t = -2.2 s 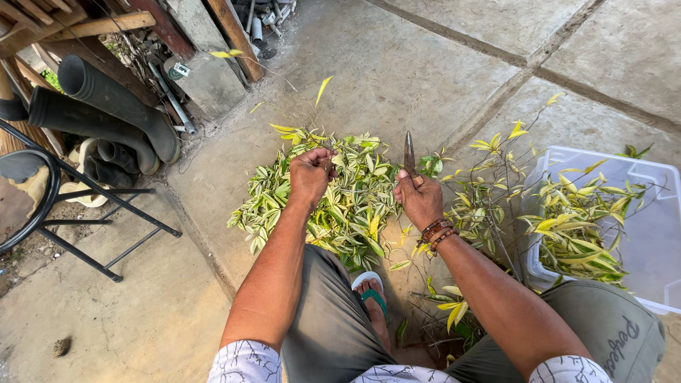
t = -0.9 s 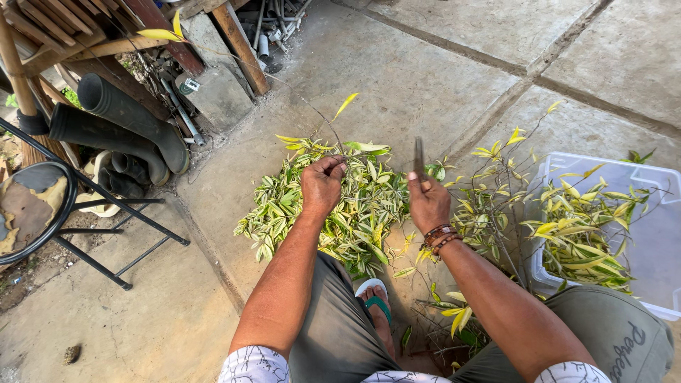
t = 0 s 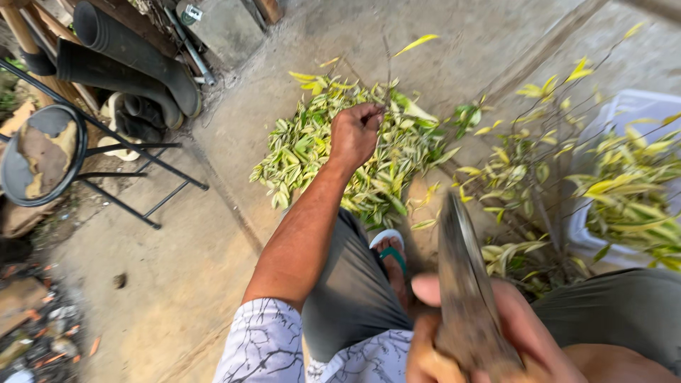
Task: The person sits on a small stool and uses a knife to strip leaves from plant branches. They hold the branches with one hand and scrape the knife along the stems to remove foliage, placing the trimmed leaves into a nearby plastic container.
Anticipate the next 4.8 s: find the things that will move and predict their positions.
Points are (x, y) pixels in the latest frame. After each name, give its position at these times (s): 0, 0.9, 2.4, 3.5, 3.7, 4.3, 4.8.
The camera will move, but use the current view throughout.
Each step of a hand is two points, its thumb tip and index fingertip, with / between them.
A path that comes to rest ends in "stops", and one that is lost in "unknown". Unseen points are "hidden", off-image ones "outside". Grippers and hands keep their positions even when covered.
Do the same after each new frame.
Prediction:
wooden-handled knife-like snips: (468, 303) (460, 98) (550, 60) (675, 206) outside outside (466, 109)
thin twig with a few yellow leaves: (386, 80) (415, 88) hidden hidden hidden hidden hidden
long forked branch with yellow leaves: hidden hidden hidden (520, 206) (532, 183) (526, 40) (321, 52)
left hand: (379, 115)/(381, 109) (344, 165)/(355, 162) (375, 196)/(394, 191) (534, 224)/(525, 222) (534, 213)/(535, 212) (499, 118)/(507, 112) (330, 113)/(328, 108)
right hand: (471, 352)/(428, 282) (473, 114)/(479, 112) (549, 80)/(576, 98) (669, 221)/(679, 228) outside outside (465, 125)/(485, 138)

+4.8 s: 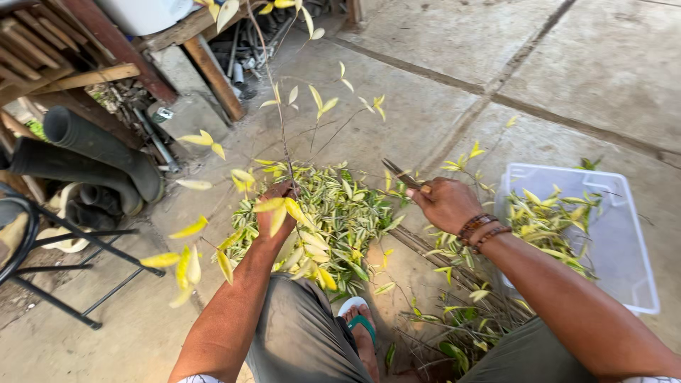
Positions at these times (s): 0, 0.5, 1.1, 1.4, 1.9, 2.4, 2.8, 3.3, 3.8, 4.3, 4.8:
wooden-handled knife-like snips: (409, 180) (347, 194) (342, 193) (342, 194) (338, 203) (329, 205) (330, 206) (331, 214) (326, 210) (328, 203) (330, 204)
long forked branch with yellow leaves: (285, 144) (267, 162) (275, 160) (273, 159) (280, 160) (283, 161) (289, 159) (257, 172) (246, 173) (249, 172) (251, 172)
left hand: (296, 192)/(295, 188) (273, 221)/(276, 217) (280, 220)/(279, 217) (281, 219)/(278, 217) (289, 218)/(289, 216) (296, 220)/(298, 222) (296, 220)/(297, 222) (286, 207)/(286, 208) (272, 200)/(270, 201) (275, 203)/(273, 205) (277, 202)/(279, 205)
right hand: (409, 192)/(428, 201) (350, 207)/(360, 214) (344, 204)/(351, 214) (341, 202)/(354, 217) (336, 211)/(354, 223) (329, 213)/(341, 219) (330, 213)/(348, 223) (332, 224)/(348, 231) (328, 222)/(330, 221) (328, 212)/(339, 226) (330, 212)/(339, 215)

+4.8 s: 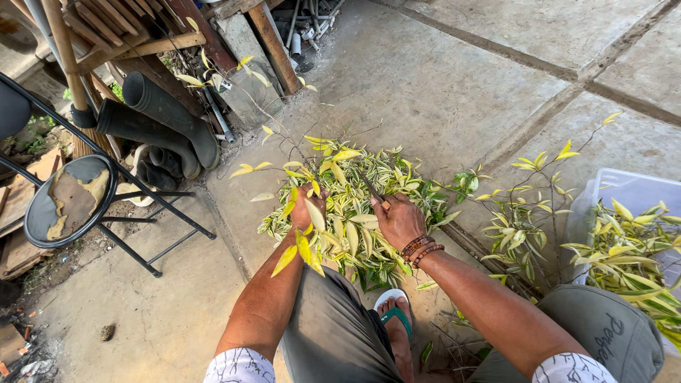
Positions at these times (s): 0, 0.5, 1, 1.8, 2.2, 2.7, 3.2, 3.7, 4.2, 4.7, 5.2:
wooden-handled knife-like snips: (375, 193) (376, 188) (380, 186) (368, 190) (359, 200) (352, 198) (353, 191) (374, 186) (423, 141) (421, 160) (399, 171)
long forked branch with yellow leaves: (299, 152) (303, 152) (304, 150) (311, 155) (320, 143) (319, 140) (326, 135) (343, 151) (338, 152) (331, 136) (343, 136)
left hand: (321, 185)/(323, 188) (323, 192)/(323, 192) (327, 193)/(323, 193) (329, 193)/(327, 192) (333, 193)/(333, 191) (324, 192)/(325, 187) (320, 195)/(318, 189) (323, 206)/(328, 200) (323, 200)/(325, 198) (324, 193)/(326, 192) (327, 194)/(333, 193)
right hand: (374, 201)/(382, 205) (374, 194)/(378, 186) (375, 190)/(379, 183) (367, 202)/(386, 213) (360, 210)/(384, 221) (352, 212)/(366, 229) (352, 205)/(360, 221) (378, 198)/(395, 204) (408, 160)/(404, 177) (412, 170)/(416, 187) (398, 184)/(406, 199)

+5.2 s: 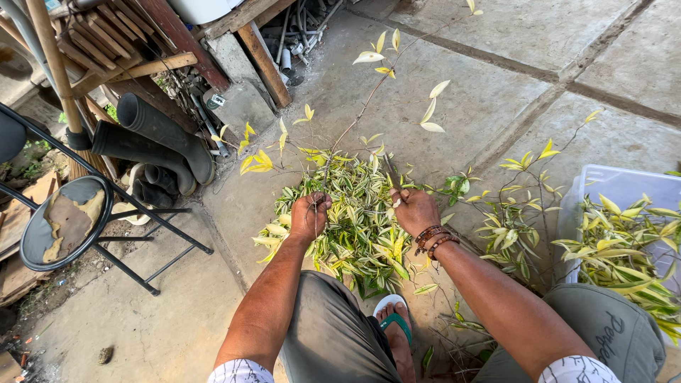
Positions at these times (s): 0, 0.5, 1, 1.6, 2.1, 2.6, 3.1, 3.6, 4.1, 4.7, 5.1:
wooden-handled knife-like snips: (393, 178) (391, 182) (397, 181) (380, 187) (379, 185) (377, 186) (377, 185) (378, 187) (387, 182) (398, 159) (395, 161)
long forked branch with yellow leaves: (335, 146) (344, 149) (345, 150) (349, 151) (358, 155) (360, 154) stops
left hand: (323, 203)/(329, 202) (332, 207)/(334, 206) (332, 208)/(333, 205) (336, 210)/(338, 210) (337, 214)/(343, 214) stops
right hand: (392, 191)/(402, 205) (388, 191)/(401, 210) (393, 188)/(401, 203) (379, 199)/(392, 213) (379, 196)/(391, 211) (377, 197)/(389, 212) (377, 198)/(389, 212) (378, 198)/(389, 211) (383, 193)/(395, 211) (394, 176)/(407, 196) (391, 177)/(406, 199)

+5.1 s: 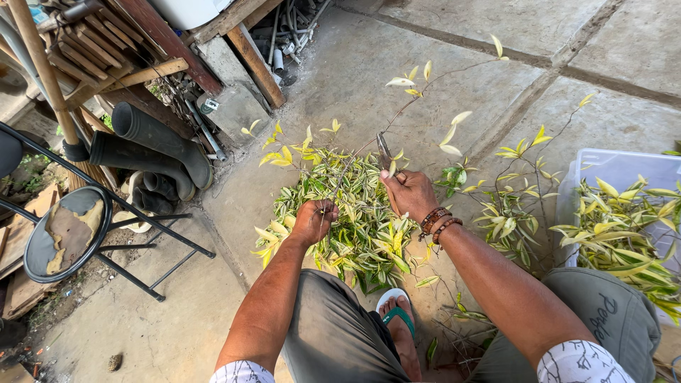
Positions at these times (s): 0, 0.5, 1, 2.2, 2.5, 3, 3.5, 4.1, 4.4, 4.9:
wooden-handled knife-like snips: (386, 159) (387, 159) (389, 159) (388, 192) (396, 170) (391, 159) (403, 156) stops
long forked branch with yellow leaves: (356, 152) (356, 153) (353, 151) (320, 155) (324, 157) (323, 147) (348, 156) (352, 159) stops
left hand: (333, 215)/(335, 214) (332, 214)/(334, 214) (330, 213)/(330, 216) (304, 204)/(305, 202) (306, 205)/(308, 203) (322, 211)/(323, 212) (336, 216)/(335, 218) stops
right hand: (383, 175)/(399, 196) (383, 172)/(394, 197) (385, 171)/(385, 189) (395, 207)/(397, 210) (393, 185)/(398, 196) (390, 175)/(396, 188) (404, 168)/(409, 161) (402, 164)/(408, 164) (401, 164)/(407, 173) (405, 166)/(412, 176)

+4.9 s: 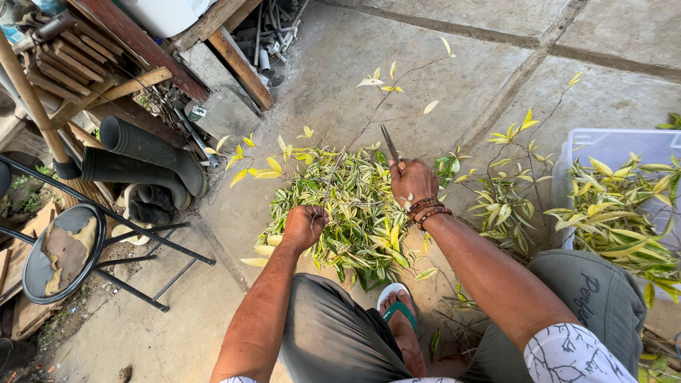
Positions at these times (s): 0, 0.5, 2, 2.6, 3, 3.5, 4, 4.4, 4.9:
wooden-handled knife-like snips: (393, 150) (394, 149) (426, 143) (437, 149) (436, 146) (416, 155) (391, 167) (384, 162) (379, 164)
long forked branch with yellow leaves: (340, 156) (341, 160) (340, 174) (347, 182) (350, 183) (311, 173) (288, 183) (294, 178) (299, 180)
left hand: (325, 220)/(325, 219) (325, 222)/(325, 220) (323, 226)/(324, 223) (322, 231)/(321, 228) (320, 232)/(323, 230) (290, 222)/(291, 217) (271, 213)/(271, 213) (276, 214)/(277, 212) (280, 213)/(278, 214)
right hand: (391, 161)/(399, 171) (392, 161)/(400, 169) (428, 158)/(435, 156) (436, 164)/(440, 167) (433, 162)/(438, 168) (411, 165)/(425, 183) (392, 177)/(409, 189) (385, 174)/(397, 183) (380, 174)/(387, 168)

